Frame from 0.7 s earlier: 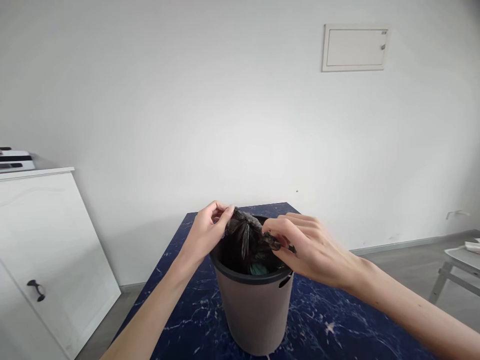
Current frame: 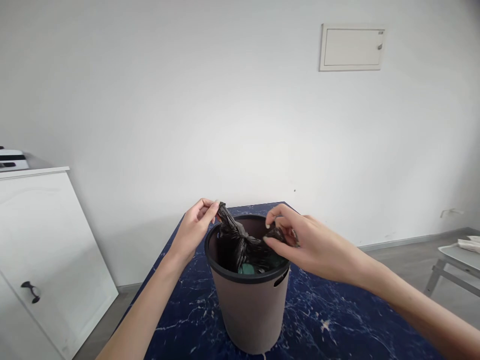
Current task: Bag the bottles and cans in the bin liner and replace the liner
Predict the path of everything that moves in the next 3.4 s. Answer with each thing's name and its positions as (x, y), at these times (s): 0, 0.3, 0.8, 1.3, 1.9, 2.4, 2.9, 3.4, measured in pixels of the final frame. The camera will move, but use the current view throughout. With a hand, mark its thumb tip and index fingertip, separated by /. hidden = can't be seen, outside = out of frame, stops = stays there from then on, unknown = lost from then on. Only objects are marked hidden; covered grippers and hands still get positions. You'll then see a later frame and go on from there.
mauve waste bin with dark rim: (251, 287) (251, 287) (251, 287) (251, 287) (251, 287) (251, 287) (234, 245) (231, 238)
black bag filled with bottles and cans: (247, 253) (246, 253) (255, 215) (373, 183) (377, 270) (365, 274) stops
left hand: (222, 202)/(219, 214) (219, 202)/(223, 208) (209, 256)/(209, 260) (213, 268)/(213, 274) (217, 270)/(214, 274) (214, 264)/(218, 257) (209, 258)/(212, 249) (210, 250)/(209, 247)
right hand: (268, 238)/(268, 231) (243, 241)/(252, 241) (259, 161)/(263, 168) (408, 146)/(390, 156) (335, 248)/(338, 247) (305, 284)/(302, 261) (265, 256)/(256, 239) (263, 250)/(268, 241)

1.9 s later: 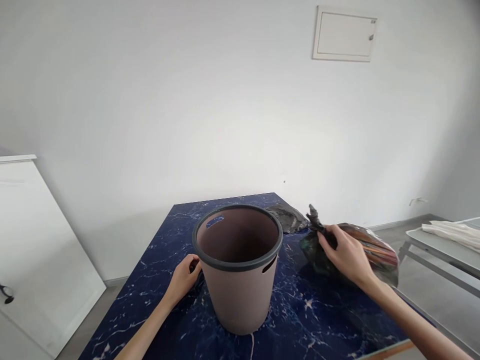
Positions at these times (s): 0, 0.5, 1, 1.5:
mauve waste bin with dark rim: (239, 270) (239, 270) (223, 236) (220, 229)
black bag filled with bottles and cans: (354, 254) (344, 258) stops
left hand: (206, 262)/(203, 265) (203, 256)/(207, 249) (198, 250)/(200, 242) (198, 242)/(198, 240)
right hand: (319, 235)/(322, 234) (291, 270)/(289, 249) (253, 245)/(245, 229) (252, 240)/(257, 231)

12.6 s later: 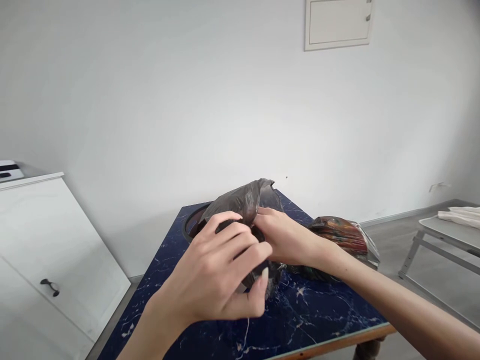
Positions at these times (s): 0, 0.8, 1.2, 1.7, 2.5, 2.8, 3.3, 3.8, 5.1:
mauve waste bin with dark rim: (214, 245) (214, 245) (214, 245) (214, 245) (222, 251) (219, 252) (232, 233) (275, 206) (283, 205)
empty black bin liner: (241, 220) (228, 247) (225, 242) (220, 233) (219, 244) (216, 246) (232, 223) (274, 196) (283, 198)
left hand: (254, 262)/(265, 263) (201, 235)/(202, 226) (213, 211)/(211, 202) (196, 196)/(206, 205) (210, 280)/(203, 241) (208, 287)/(202, 254) (196, 271)/(195, 257) (194, 272)/(195, 261) (204, 312)/(201, 286)
right hand: (248, 243)/(246, 237) (261, 231)/(255, 229) (240, 215)/(235, 198) (237, 204)/(238, 200) (244, 269)/(250, 212) (230, 252)/(220, 214) (228, 225)/(225, 217) (271, 195)/(270, 188) (264, 306)/(263, 278)

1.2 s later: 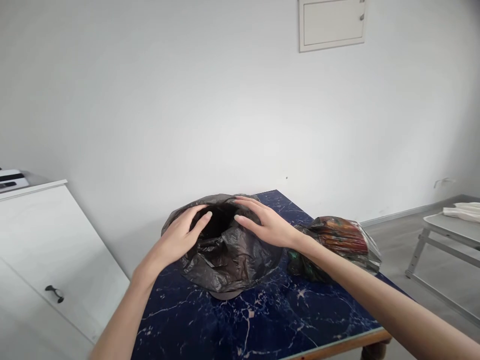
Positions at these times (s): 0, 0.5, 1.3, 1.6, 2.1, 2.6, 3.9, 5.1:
mauve waste bin with dark rim: (222, 256) (222, 256) (220, 255) (218, 255) (231, 236) (274, 208) (282, 206) (282, 206)
empty black bin liner: (223, 245) (219, 236) (218, 247) (216, 249) (230, 226) (273, 198) (282, 200) (282, 200)
left hand: (210, 215)/(209, 206) (194, 200)/(205, 208) (210, 283)/(204, 244) (209, 291)/(203, 257) (197, 275)/(196, 261) (195, 276)/(196, 264) (206, 316)/(202, 290) (202, 323)/(200, 301)
right hand: (236, 219)/(233, 201) (234, 207)/(237, 203) (243, 272)/(248, 214) (227, 256)/(216, 218) (226, 228)/(224, 220) (270, 197)/(269, 190) (265, 310)/(264, 281) (273, 305)/(267, 289)

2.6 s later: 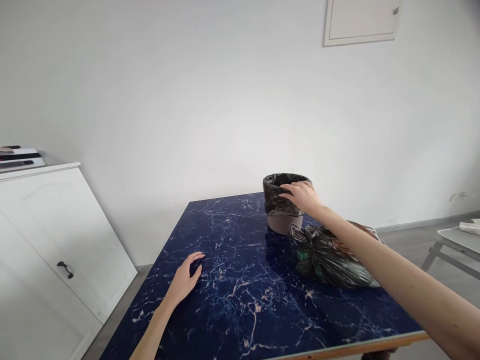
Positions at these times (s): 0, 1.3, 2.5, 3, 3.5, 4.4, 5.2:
empty black bin liner: (285, 195) (295, 197) stops
left hand: (201, 264)/(203, 254) (211, 304)/(208, 279) (209, 311)/(206, 289) (207, 311)/(207, 293) (207, 311)/(207, 294) (210, 314)/(211, 298) (211, 316)/(212, 302)
right hand: (282, 193)/(281, 186) (272, 304)/(270, 276) (280, 300)/(274, 284) (280, 300)/(274, 284) (281, 299)/(275, 284) (294, 278)/(301, 259) (298, 279)/(302, 264)

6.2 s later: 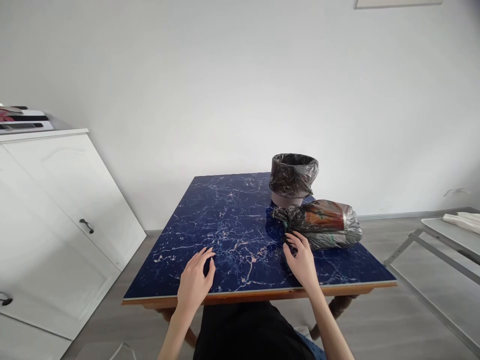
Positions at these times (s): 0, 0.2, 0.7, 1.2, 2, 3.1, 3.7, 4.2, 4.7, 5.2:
black bag filled with bottles and cans: (321, 224) (321, 224) (321, 224) (321, 224) (291, 242) (262, 242) (263, 252) (261, 253) (263, 255) (252, 257)
left hand: (213, 262)/(216, 255) (213, 262)/(216, 256) (214, 263)/(217, 256) (213, 263)/(217, 257) (215, 262)/(218, 257) (217, 261)/(220, 256) (218, 262)/(221, 256) (253, 270)/(256, 259) (243, 258)/(242, 260) (211, 248)/(211, 249)
right hand: (286, 243)/(285, 236) (286, 243)/(285, 236) (285, 244)/(282, 239) (286, 245)/(282, 239) (265, 261)/(262, 262) (259, 270)/(269, 272) (260, 271)/(270, 273) (260, 278)/(271, 274) (268, 269)/(271, 262) (287, 254)/(286, 249)

